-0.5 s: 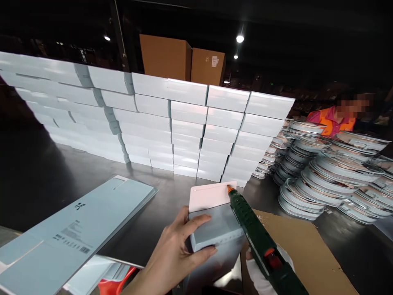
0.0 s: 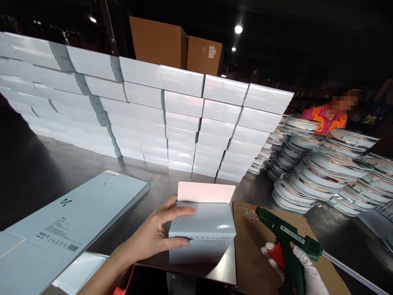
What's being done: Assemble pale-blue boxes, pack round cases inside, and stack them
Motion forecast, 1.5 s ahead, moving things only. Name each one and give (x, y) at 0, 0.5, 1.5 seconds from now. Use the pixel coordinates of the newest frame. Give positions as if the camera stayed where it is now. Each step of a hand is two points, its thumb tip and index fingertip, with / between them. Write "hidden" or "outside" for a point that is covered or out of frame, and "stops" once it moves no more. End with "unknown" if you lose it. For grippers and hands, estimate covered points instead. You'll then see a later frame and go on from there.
green hot glue gun: (287, 238) (280, 245) (280, 245)
pale-blue box: (203, 229) (204, 229) (212, 207)
left hand: (189, 241)/(195, 214) (189, 243)/(192, 216) (134, 219)/(133, 210)
right hand: (288, 243)/(279, 247) (225, 246)/(236, 192) (206, 239)/(207, 217)

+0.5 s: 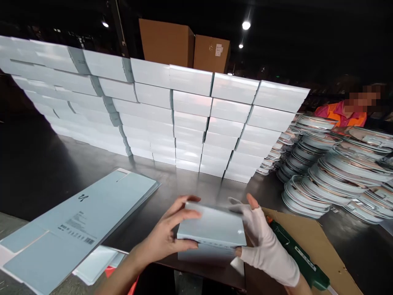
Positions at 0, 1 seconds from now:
pale-blue box: (212, 231) (219, 208)
left hand: (198, 244)/(200, 217) (143, 217)/(143, 209)
right hand: (235, 249)/(245, 193) (212, 239)/(213, 217)

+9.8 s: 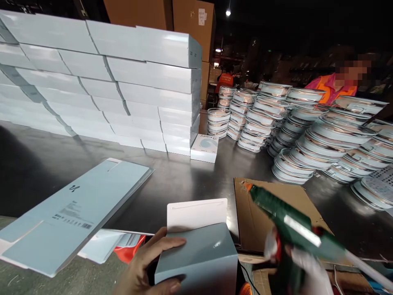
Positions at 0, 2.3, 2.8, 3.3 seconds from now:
green hot glue gun: (292, 225) (278, 209) stops
round beauty case: hidden (336, 112) (278, 150) (204, 198)
right hand: (282, 234)/(271, 238) (356, 108)/(352, 114) unknown

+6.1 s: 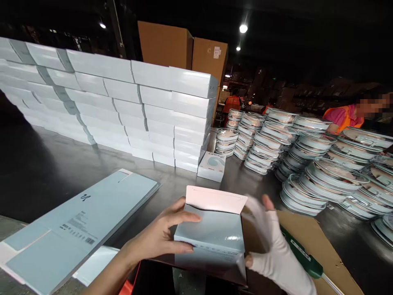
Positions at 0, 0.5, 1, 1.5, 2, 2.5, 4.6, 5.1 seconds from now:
green hot glue gun: (299, 252) (299, 252) (299, 252) (299, 252) (299, 252) (299, 252) (326, 272) (312, 274)
pale-blue box: (211, 234) (207, 236) (212, 177) (214, 156) stops
pale-blue box: (80, 221) (80, 221) (80, 221) (80, 221) (85, 218) (154, 270) (209, 278) (210, 272)
left hand: (194, 252)/(201, 223) (195, 252)/(205, 241) (184, 216)/(180, 194) (117, 206)/(121, 201) (95, 184)/(76, 191) (135, 259)/(129, 249) (188, 289)/(194, 255) outside/(207, 260)
right hand: (250, 251)/(266, 201) (227, 256)/(217, 241) unknown

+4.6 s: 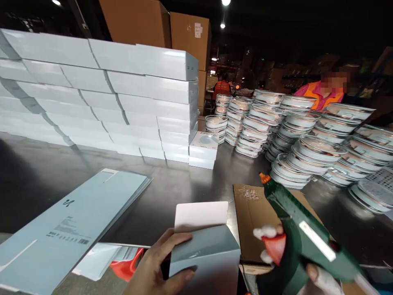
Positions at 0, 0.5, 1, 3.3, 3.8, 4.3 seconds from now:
green hot glue gun: (307, 234) (295, 237) (285, 240) (286, 219) stops
pale-blue box: (204, 254) (203, 249) (199, 256) (199, 219) (176, 229) (203, 222)
round beauty case: hidden hidden hidden (331, 127) (267, 161) (208, 194)
left hand: (186, 266)/(190, 237) (197, 275)/(202, 239) (181, 268)/(182, 238) (176, 233)/(173, 223) (178, 248)/(193, 199) (188, 240)/(185, 193)

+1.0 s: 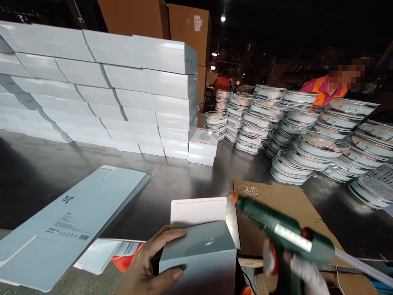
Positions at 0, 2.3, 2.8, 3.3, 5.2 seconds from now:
green hot glue gun: (284, 234) (285, 213) (285, 213) (285, 213) (225, 212)
pale-blue box: (198, 250) (196, 215) (181, 222) (210, 216) (208, 206)
round beauty case: hidden (331, 120) (266, 156) (207, 189) hidden
left hand: (180, 262)/(182, 233) (175, 228)/(172, 219) (177, 242)/(192, 195) (187, 235)/(184, 189) (207, 217)/(209, 193)
right hand: (269, 234)/(259, 241) (328, 123)/(319, 128) unknown

